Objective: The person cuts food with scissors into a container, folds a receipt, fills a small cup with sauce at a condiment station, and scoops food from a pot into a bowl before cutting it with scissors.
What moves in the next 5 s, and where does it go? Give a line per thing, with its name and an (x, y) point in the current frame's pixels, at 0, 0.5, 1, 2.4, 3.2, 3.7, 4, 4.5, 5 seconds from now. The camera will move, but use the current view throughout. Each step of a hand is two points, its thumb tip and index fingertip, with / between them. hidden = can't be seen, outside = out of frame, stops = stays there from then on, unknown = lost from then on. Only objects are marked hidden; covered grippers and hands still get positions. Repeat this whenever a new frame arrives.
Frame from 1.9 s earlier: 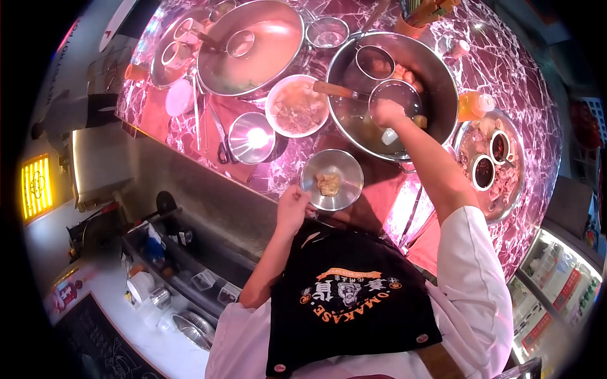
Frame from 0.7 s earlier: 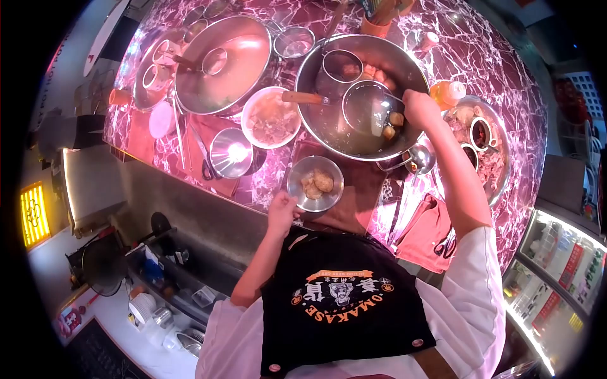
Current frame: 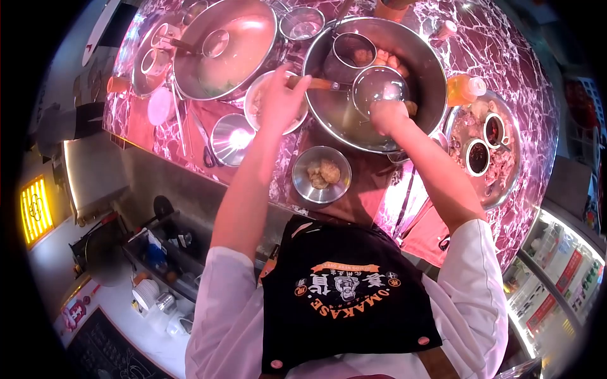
wooden-handled mesh skimmer: (365, 90) (368, 88) (370, 113) (376, 103) stops
deep noodle strainer basket: (353, 51) (353, 51) (353, 51) (348, 109) (346, 107) (340, 93) (338, 88) stops
thin skewer: hidden hidden (410, 115) (403, 75) (406, 64) (404, 86) (408, 89) (413, 90) (397, 85)
left hand: (303, 82)/(286, 72) (338, 67)/(331, 65) (337, 135)/(338, 128) (325, 86)/(325, 83) (335, 107)/(334, 97) (327, 97)/(325, 91) (324, 84)/(317, 81) (316, 79)/(302, 63) (303, 141)/(292, 119)
right hand: (383, 127)/(379, 121) (365, 113)/(364, 112) (424, 116)/(420, 115) (419, 87)/(414, 83) (420, 70)/(417, 67) (417, 95)/(418, 97) (415, 99)/(414, 105) (414, 99)/(415, 90) (395, 89)/(395, 84)

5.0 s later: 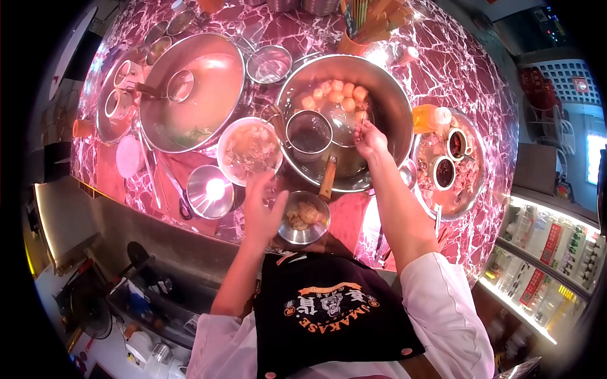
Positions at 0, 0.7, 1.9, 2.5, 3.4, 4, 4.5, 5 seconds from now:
thin skewer: (363, 119) (362, 93) (314, 262) (303, 251) (289, 235) stops
black-handled kitchen scissors: (431, 247) (431, 247) (431, 247) (434, 244) (363, 255) (347, 260) (342, 253) (351, 255)
meatball: (360, 116) (356, 71) hidden hidden hidden hidden hidden hidden
left hand: (286, 194)/(272, 173) (273, 213)/(268, 201) (316, 274)/(324, 272) (263, 254)/(262, 246) (279, 249)/(284, 246) (285, 257)/(290, 253) stops
right hand: (362, 123)/(362, 118) (360, 117)/(358, 109) (326, 284)/(323, 277) (427, 253)/(441, 244) (382, 268)/(386, 250) (364, 271)/(370, 251) (357, 264)/(362, 246) (367, 266)/(373, 249)

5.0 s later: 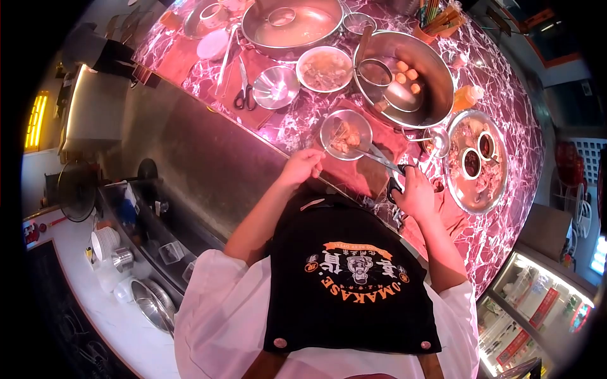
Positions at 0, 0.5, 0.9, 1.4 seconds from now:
right hand: (395, 189)/(406, 171) (394, 175)/(399, 163) (399, 186)/(409, 168) (395, 183)/(400, 164)

